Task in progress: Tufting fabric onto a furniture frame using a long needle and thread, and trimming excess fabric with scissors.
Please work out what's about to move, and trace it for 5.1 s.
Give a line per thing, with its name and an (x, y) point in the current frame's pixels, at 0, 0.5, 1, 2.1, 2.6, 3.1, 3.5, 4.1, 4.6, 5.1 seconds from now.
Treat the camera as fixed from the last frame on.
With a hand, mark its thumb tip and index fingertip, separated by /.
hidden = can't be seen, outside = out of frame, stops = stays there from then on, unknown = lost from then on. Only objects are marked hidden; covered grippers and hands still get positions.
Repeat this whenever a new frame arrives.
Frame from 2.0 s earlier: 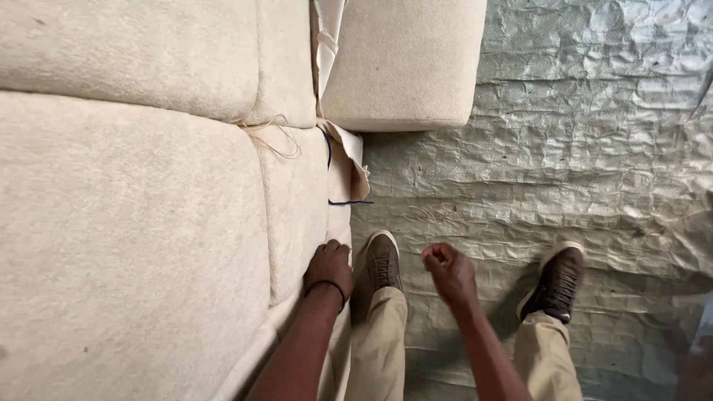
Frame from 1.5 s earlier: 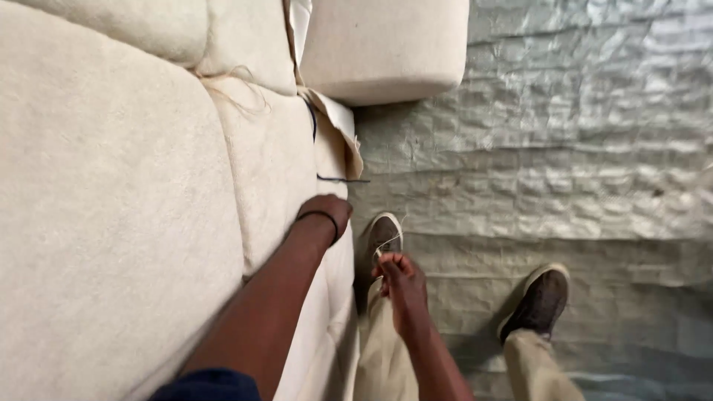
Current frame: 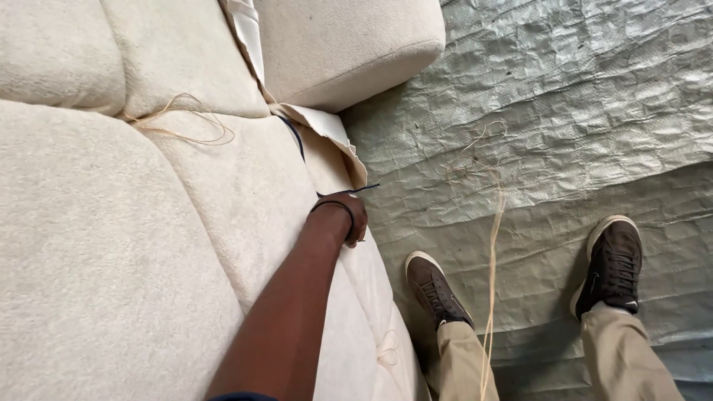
length of beige thread: hidden hidden (402, 227) (364, 238) (375, 234) (402, 229) (388, 231) (367, 234) (350, 236) (350, 236)
left hand: (345, 212)/(347, 202) (300, 140)/(287, 113) (350, 231)/(355, 240) (350, 240)/(354, 238) (358, 238)/(359, 231) (344, 95)/(339, 89) (383, 147)/(363, 108) (359, 227)/(339, 210) (322, 245)/(316, 227) (370, 336)/(361, 314)

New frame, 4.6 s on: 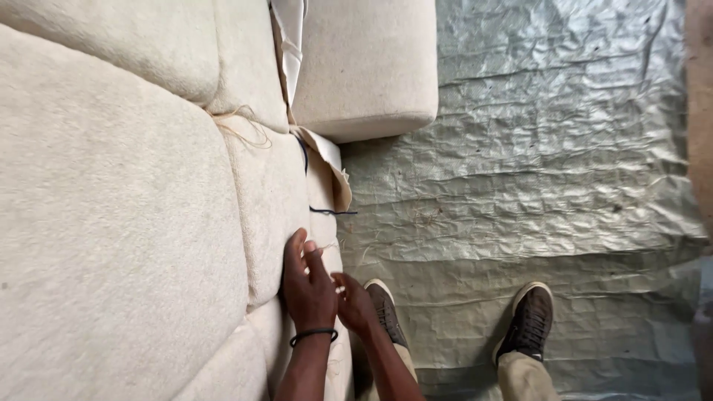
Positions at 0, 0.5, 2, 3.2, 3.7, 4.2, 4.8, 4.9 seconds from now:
left hand: (309, 245)/(305, 231) (332, 326)/(326, 310) unknown
right hand: (329, 291)/(331, 275) (370, 362)/(389, 317) unknown

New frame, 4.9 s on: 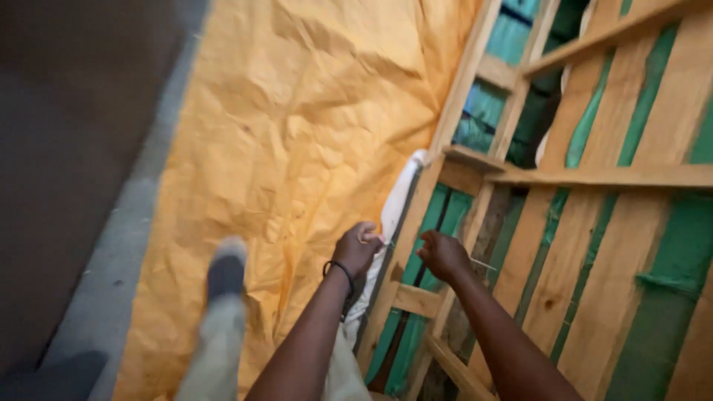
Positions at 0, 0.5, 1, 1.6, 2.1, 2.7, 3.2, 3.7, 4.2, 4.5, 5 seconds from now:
long metal upholstery needle: (483, 265) (443, 240) (408, 236) (359, 231) (342, 260) (355, 268) (358, 205) hidden hidden hidden hidden
length of beige thread: hidden hidden hidden hidden (427, 231) (436, 249) hidden hidden hidden hidden hidden
left hand: (383, 241)/(375, 228) (429, 240)/(425, 232) (429, 247)/(426, 251) (339, 235)/(328, 241) (373, 243)/(360, 263) (337, 234)/(349, 239) (357, 179)/(360, 168) unknown
right hand: (419, 254)/(421, 241) (454, 254)/(452, 247) (454, 249)/(451, 257) (386, 241)/(384, 243) (440, 236)/(438, 226) (482, 271)/(478, 280) (367, 239)/(357, 229) unknown

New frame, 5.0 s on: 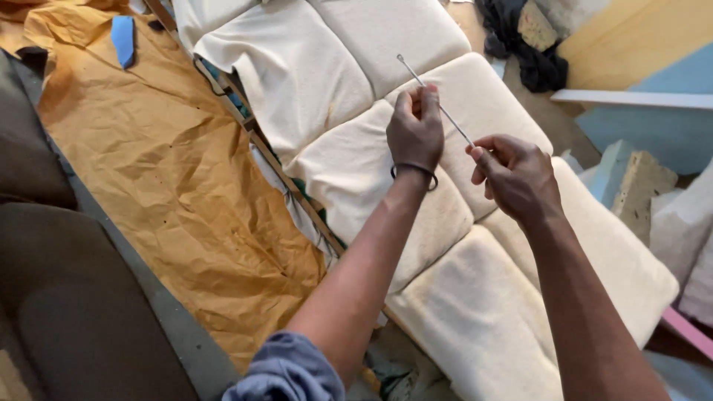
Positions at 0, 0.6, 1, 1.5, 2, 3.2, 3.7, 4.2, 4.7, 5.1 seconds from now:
long metal upholstery needle: (468, 143) (477, 124) (504, 143) (595, 88) hidden (427, 164) (396, 164) (399, 146) (400, 161) (402, 152)
left hand: (431, 86)/(431, 97) (460, 124)/(429, 99) (461, 118)/(419, 94) (450, 75)/(413, 74) (456, 59)/(425, 65) (404, 178)/(392, 174) (409, 189)/(394, 180) (421, 190)/(404, 185) (414, 181)/(401, 179) (407, 177)/(393, 175)
right hand: (475, 151)/(468, 147) (482, 124)/(470, 132) (495, 126)/(482, 120) (590, 75)/(576, 59) (506, 44)/(487, 38) (409, 160)/(410, 163) (386, 162)/(386, 162) (390, 145)/(390, 148) (390, 161)/(391, 161) (398, 149)/(394, 152)

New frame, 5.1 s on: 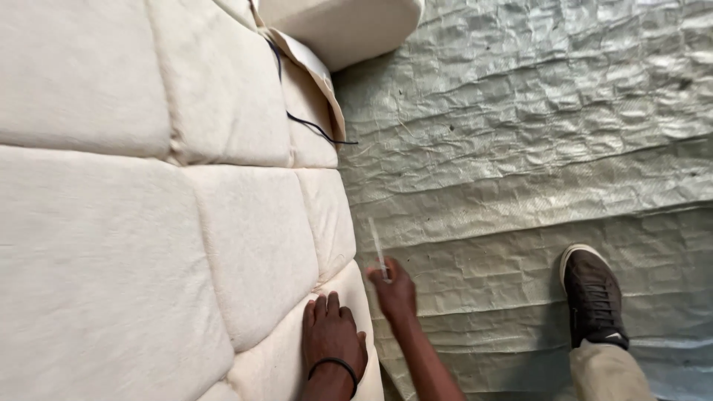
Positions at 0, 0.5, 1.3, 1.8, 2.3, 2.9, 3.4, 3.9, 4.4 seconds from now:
long metal upholstery needle: (385, 273) (386, 241) (388, 180) (368, 109) (354, 83) (353, 71) (370, 89) (324, 74) (287, 41)
cream fabric flap: (315, 84) (315, 84) (315, 84) (315, 84) (315, 84) (304, 76) (309, 73) (299, 63) (309, 87)
dark blue cord: (299, 119) (299, 119) (299, 119) (299, 119) (299, 119) (299, 119) (299, 119) (299, 119) (282, 122)
left hand: (364, 330)/(343, 307) (433, 235)/(420, 234) (290, 204)/(298, 195) (283, 89)/(285, 76) (294, 116)/(291, 87) (301, 134)/(296, 98) (277, 111)/(262, 75) (266, 51)/(263, 56) (267, 57)/(258, 50)
right hand: (372, 268)/(376, 260) (515, 284)/(469, 260) (397, 173)/(390, 176) (369, 108)/(360, 109) (336, 63)/(323, 64) (324, 58)/(310, 56) (352, 70)/(342, 73) (306, 62)/(307, 70) (271, 35)/(271, 26)

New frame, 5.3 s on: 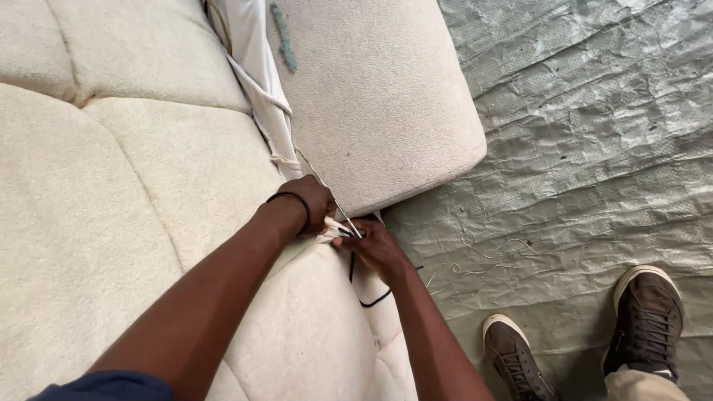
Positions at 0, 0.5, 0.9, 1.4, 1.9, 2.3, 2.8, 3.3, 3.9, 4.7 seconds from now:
long metal upholstery needle: (359, 235) (353, 239) (359, 234) (377, 244) (353, 253) (350, 258) (346, 254) (346, 241) (356, 246) (398, 225)
cream fabric flap: (340, 228) (342, 229) (347, 227) (353, 226) (361, 231) (363, 232) (364, 230) (369, 236) (370, 233) (366, 223)
dark blue cord: (363, 303) (364, 304) (360, 299) (344, 231) (385, 254) (391, 261) (392, 261) (400, 268) (399, 265) (364, 233)
left hand: (326, 227)/(328, 214) (319, 220)/(323, 215) (325, 240)/(322, 218) (319, 216)/(318, 213) (319, 214)/(321, 210) (310, 215)/(314, 211) (317, 223)/(317, 214) (312, 232)/(312, 223) (328, 221)/(331, 211) (325, 214)/(326, 205)
right hand: (330, 240)/(331, 236) (330, 242)/(332, 226) (341, 236)/(335, 228) (357, 240)/(359, 225) (337, 252)/(331, 238) (333, 258)/(331, 232) (333, 256)/(325, 233) (328, 239)/(320, 238) (339, 247)/(328, 233) (389, 231)/(388, 225)

